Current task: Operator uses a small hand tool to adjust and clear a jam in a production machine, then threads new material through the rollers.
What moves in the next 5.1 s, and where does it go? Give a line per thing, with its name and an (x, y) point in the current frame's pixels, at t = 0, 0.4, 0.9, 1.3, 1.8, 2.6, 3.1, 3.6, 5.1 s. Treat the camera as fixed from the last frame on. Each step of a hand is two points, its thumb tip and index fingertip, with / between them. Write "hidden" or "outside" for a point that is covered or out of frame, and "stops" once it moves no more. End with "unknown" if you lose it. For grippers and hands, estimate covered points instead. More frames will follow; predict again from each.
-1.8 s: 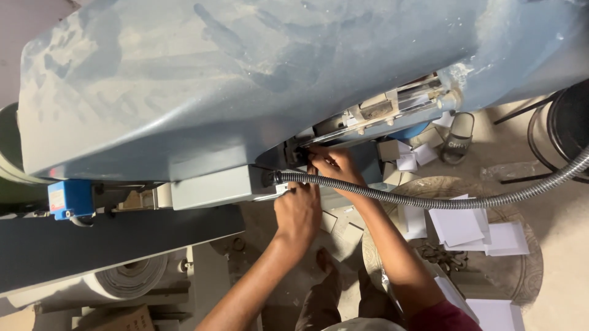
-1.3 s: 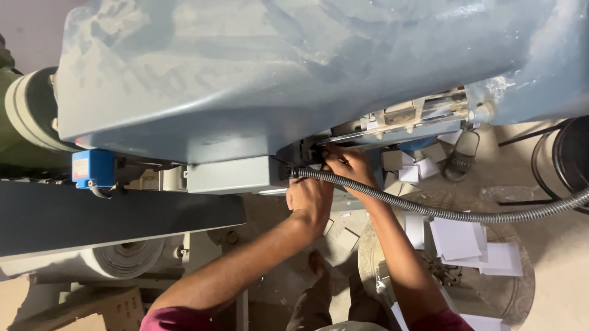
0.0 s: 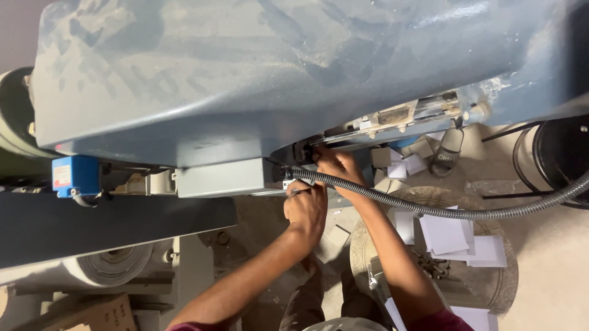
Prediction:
left hand: (312, 202)/(309, 181) (316, 224)/(314, 199) (307, 204)/(311, 182) (307, 210)/(307, 181) (323, 259)/(329, 217) (342, 134)/(338, 129) (314, 141)/(320, 130) (322, 139)/(332, 127) outside
right hand: (319, 159)/(314, 164) (319, 161)/(312, 161) (319, 154)/(314, 159) (321, 158)/(318, 155) (319, 153)/(321, 172) (319, 156)/(309, 157) (322, 161)/(319, 161) (334, 243)/(326, 243) outside

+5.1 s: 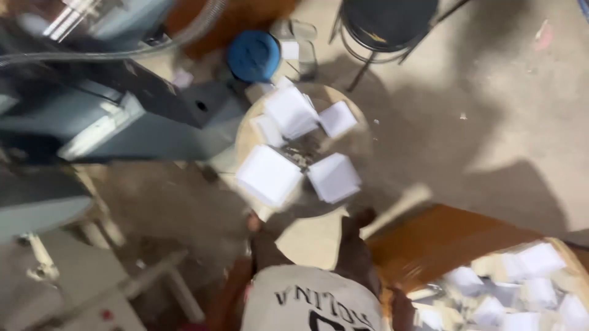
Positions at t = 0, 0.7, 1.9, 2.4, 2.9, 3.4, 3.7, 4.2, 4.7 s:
black round-seat metal chair: (387, 20) (387, 20) outside outside outside stops
left hand: (261, 270)/(257, 266) (368, 218)/(367, 220) (448, 133)/(439, 140) (398, 106)/(397, 112) (357, 64)/(356, 70) (368, 37)/(364, 43) (381, 15)/(380, 25) (339, 27)/(339, 32) (252, 0)/(253, 4)
right hand: (397, 293)/(386, 294) (537, 178)/(525, 192) outside unknown

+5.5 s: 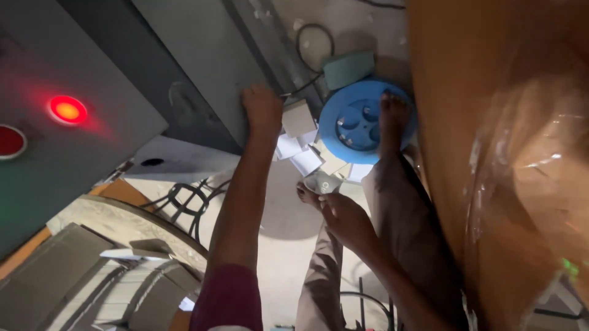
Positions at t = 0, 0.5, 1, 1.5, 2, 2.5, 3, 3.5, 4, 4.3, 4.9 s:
grey metal cabinet door: (202, 60) (202, 60) (202, 60) (202, 60) (207, 70) (214, 72) (230, 57) (304, 33) stops
left hand: (275, 106)/(265, 99) (275, 102)/(264, 102) (279, 103)/(270, 96) (278, 108)/(275, 103) (280, 113)/(277, 100) (271, 97)/(273, 81) (284, 78)/(287, 65) (313, 127)/(289, 99) (349, 164)/(351, 158) (343, 160)/(348, 158) (315, 207)/(316, 198)
right hand: (324, 206)/(323, 197) (329, 205)/(326, 197) (328, 203)/(327, 197) (331, 201)/(331, 192) (331, 199)/(329, 192) (336, 200)/(333, 194) (335, 196)/(332, 189) (332, 190)/(329, 184) (325, 201)/(328, 191) (322, 190)/(324, 177) (319, 197)/(320, 194)

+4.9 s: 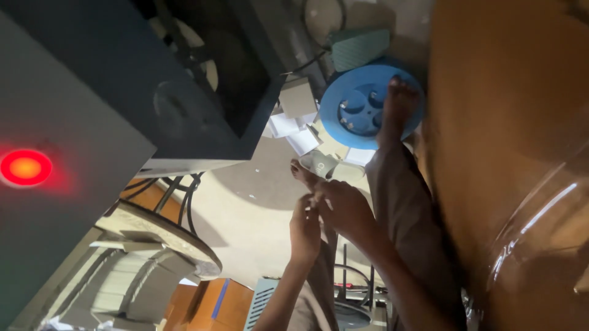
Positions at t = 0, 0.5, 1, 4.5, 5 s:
white tape strip: hidden hidden hidden (266, 120) (286, 101)
left hand: (315, 208)/(316, 197) (283, 285)/(282, 272) (266, 301)/(264, 292) (295, 284)/(285, 275) (296, 284)/(284, 273)
right hand: (320, 201)/(321, 197) (323, 192)/(321, 181) (321, 186)/(321, 180) (273, 124)/(268, 116) (308, 96)/(292, 96)

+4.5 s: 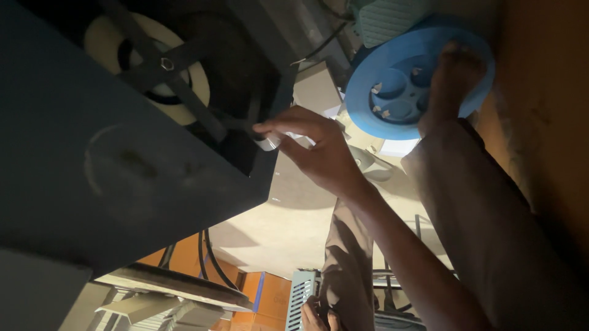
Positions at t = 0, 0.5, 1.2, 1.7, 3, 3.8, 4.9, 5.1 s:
white tape strip: (261, 136) (288, 101) (264, 123) (264, 135) (248, 134) hidden hidden hidden
left hand: (330, 311)/(317, 299) (331, 311)/(316, 298) (332, 314)/(316, 301) (333, 315)/(318, 300) (337, 314)/(318, 298) (286, 298)/(281, 278) (174, 264)/(201, 283) (182, 256)/(205, 280)
right hand: (272, 141)/(262, 130) (321, 90)/(296, 91) (307, 128)/(288, 134) (280, 147)/(262, 129) (268, 140)/(260, 135) (237, 135)/(217, 133) (277, 153)/(268, 138) (290, 154)/(280, 138)

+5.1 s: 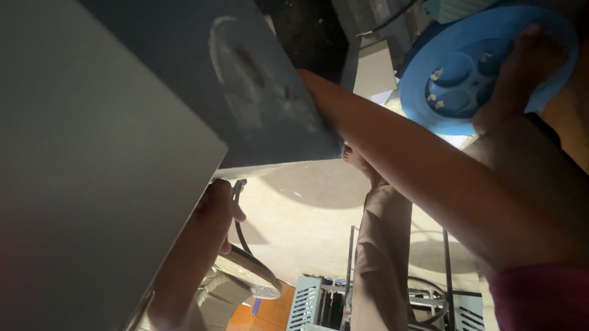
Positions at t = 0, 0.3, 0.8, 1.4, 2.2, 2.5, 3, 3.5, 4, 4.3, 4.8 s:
white tape strip: hidden hidden hidden hidden hidden hidden (215, 188) (233, 207) (240, 251) (244, 253) (279, 224)
left hand: (219, 184)/(238, 212) (223, 188)/(238, 218) (237, 181)/(241, 199) (222, 183)/(230, 192) (206, 166)/(215, 170) (214, 174)/(215, 182) (223, 210)/(225, 217) (245, 255)/(263, 242) (230, 317)/(255, 286) (282, 323)/(300, 315) outside
right hand: (318, 125)/(309, 110) (333, 133)/(323, 115) (286, 105)/(276, 81) (302, 87)/(285, 54) (391, 219)/(386, 206) (382, 198)/(379, 186) (389, 197)/(381, 185) (247, 219)/(237, 195) outside (351, 315)/(343, 308) (380, 282)/(373, 272)

